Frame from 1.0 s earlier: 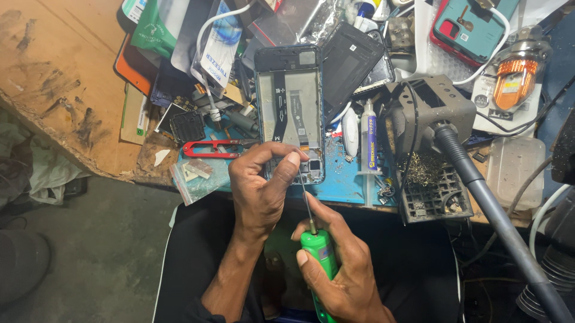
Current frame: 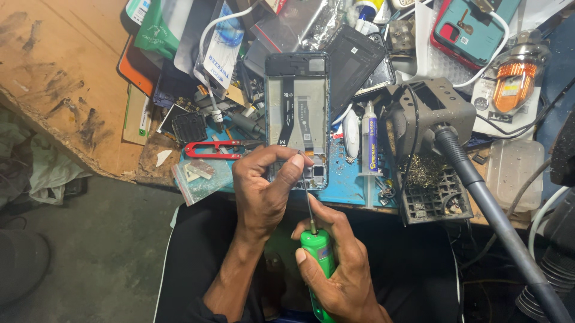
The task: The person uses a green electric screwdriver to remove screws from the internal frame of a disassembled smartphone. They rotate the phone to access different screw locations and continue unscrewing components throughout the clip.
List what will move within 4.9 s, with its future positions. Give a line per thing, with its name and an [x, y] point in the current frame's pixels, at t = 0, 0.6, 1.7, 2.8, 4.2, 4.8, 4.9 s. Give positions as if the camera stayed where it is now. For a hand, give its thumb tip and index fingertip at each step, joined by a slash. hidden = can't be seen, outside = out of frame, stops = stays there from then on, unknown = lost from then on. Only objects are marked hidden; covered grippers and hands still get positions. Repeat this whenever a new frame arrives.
disassembled smartphone frame: [297, 120] [289, 115] [310, 159] [313, 164] [269, 99] stops
green electric screwdriver: [319, 261] [315, 260] [331, 264] [343, 261] [331, 228] [315, 231] [314, 231]
left hand: [299, 157]/[307, 161] [295, 153]/[301, 157] [301, 189]/[301, 204] [259, 179]/[265, 158] [221, 96]/[273, 61] [223, 90]/[281, 64] [222, 92]/[280, 64]
right hand: [302, 253]/[311, 198] [296, 255]/[311, 202] [318, 266]/[315, 199] [328, 263]/[323, 205] [325, 217]/[337, 143] [307, 224]/[303, 178] [303, 225]/[298, 175]

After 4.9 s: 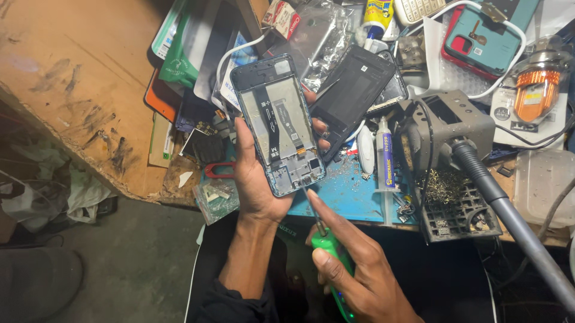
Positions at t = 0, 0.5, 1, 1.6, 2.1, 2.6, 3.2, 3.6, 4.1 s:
green electric screwdriver: [328, 257] [316, 272] stops
left hand: [231, 120]/[288, 90] [229, 119]/[287, 95] [232, 121]/[293, 97] [236, 121]/[296, 99] stops
right hand: [315, 251]/[311, 197] [307, 275]/[295, 226] [306, 277]/[296, 224] [307, 279]/[298, 222] [305, 276]/[298, 221] [305, 283]/[296, 224] [305, 279]/[297, 221] stops

